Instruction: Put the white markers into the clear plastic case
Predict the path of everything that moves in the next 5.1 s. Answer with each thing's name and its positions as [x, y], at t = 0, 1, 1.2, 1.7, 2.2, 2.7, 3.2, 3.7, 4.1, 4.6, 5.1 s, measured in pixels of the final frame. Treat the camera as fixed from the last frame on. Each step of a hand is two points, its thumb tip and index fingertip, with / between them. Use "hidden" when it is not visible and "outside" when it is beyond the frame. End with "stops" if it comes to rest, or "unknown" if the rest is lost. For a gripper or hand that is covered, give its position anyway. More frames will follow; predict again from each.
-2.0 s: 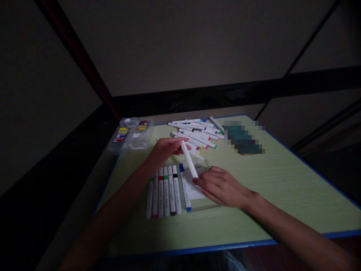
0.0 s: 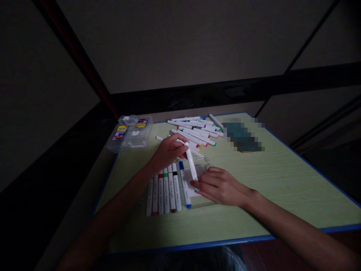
white marker with white caps: [191, 163] [192, 170] [191, 171] [190, 180] [189, 183] stops
left hand: [189, 148]/[187, 145] [191, 155]/[190, 151] [191, 157]/[189, 154] [186, 155]/[185, 159] [185, 160]/[185, 164] [186, 165]/[187, 164] [186, 166]/[187, 165] [186, 166]/[186, 165] [183, 163]/[184, 163] unknown
right hand: [197, 190]/[191, 185] [198, 202]/[195, 196] [197, 202]/[200, 202] [194, 205]/[204, 207] [194, 197]/[207, 201] [194, 197]/[205, 200] [194, 199]/[206, 200] [194, 199]/[206, 200] [194, 199]/[206, 200] [197, 220]/[209, 208] [197, 213]/[208, 208]

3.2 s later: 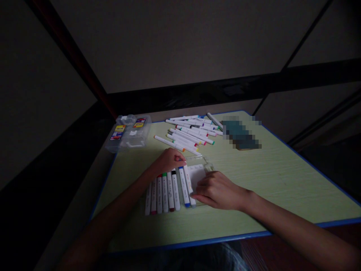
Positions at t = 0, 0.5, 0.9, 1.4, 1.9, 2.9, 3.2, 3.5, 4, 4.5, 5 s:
right hand: [192, 197]/[205, 198] [193, 198]/[205, 198] [193, 197]/[204, 198] [196, 218]/[207, 206] [196, 211]/[206, 206] [196, 212]/[200, 206] [196, 211]/[186, 199] [196, 212]/[186, 200] [196, 212]/[186, 198] [195, 211]/[189, 199] [196, 211]/[187, 195]

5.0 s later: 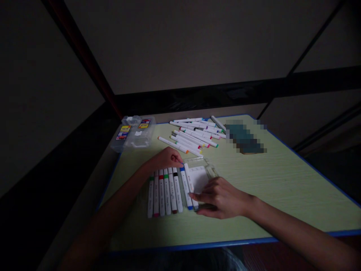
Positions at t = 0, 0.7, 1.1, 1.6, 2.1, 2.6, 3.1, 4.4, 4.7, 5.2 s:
right hand: [199, 213]/[190, 197] [199, 213]/[189, 196] [199, 213]/[189, 196] [198, 213]/[189, 194] [198, 212]/[190, 195] [198, 212]/[190, 194] [199, 203]/[196, 199] [198, 207]/[196, 207] [198, 207]/[195, 207] [199, 204]/[198, 205]

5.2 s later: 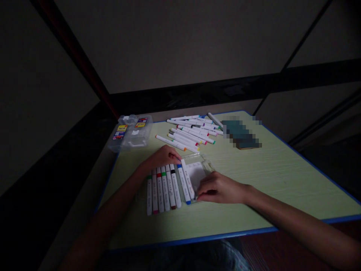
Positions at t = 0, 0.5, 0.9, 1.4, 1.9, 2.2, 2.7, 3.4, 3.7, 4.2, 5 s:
left hand: [179, 163]/[181, 161] [180, 163]/[181, 161] [178, 162]/[181, 161] [172, 147]/[173, 147] [167, 145]/[170, 143] [165, 145]/[171, 139] [165, 147]/[170, 144] [167, 149]/[168, 148] stops
right hand: [197, 200]/[196, 200] [195, 192]/[186, 180] [195, 191]/[186, 180] [196, 186]/[188, 177] [202, 167]/[199, 168] [203, 165]/[200, 167] [202, 167]/[199, 167] [201, 169]/[199, 170] stops

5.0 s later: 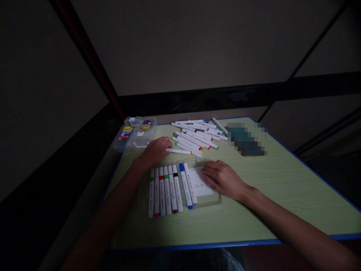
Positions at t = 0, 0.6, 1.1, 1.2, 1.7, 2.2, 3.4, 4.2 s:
white marker with orange ends: [175, 151] [180, 142] [184, 143] [185, 145] [193, 152] [196, 156] [197, 158] [196, 160]
left hand: [168, 151]/[170, 151] [176, 152]/[173, 148] [188, 152]/[183, 145] [190, 153]/[186, 146] [201, 161]/[196, 153] [207, 165]/[199, 154] [207, 168]/[199, 154] [195, 148]/[191, 135]
right hand: [203, 175]/[202, 177] [203, 175]/[202, 178] [203, 176]/[201, 176] [203, 177]/[200, 178] [201, 186]/[192, 177] [200, 188]/[193, 179] [201, 188]/[192, 181] [199, 190]/[192, 183]

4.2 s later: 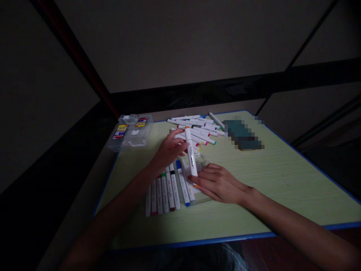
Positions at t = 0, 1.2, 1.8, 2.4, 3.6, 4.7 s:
white marker with orange ends: [192, 157] [191, 166] [191, 168] [190, 170] [191, 176] [192, 178]
left hand: [190, 145]/[187, 132] [187, 146]/[186, 139] [186, 147]/[186, 143] [184, 148]/[183, 146] [185, 155]/[184, 153] [187, 156]/[185, 155]
right hand: [196, 187]/[189, 181] [197, 194]/[190, 188] [197, 200]/[188, 187] [196, 201]/[188, 188] [199, 206]/[190, 192] [199, 210]/[192, 196]

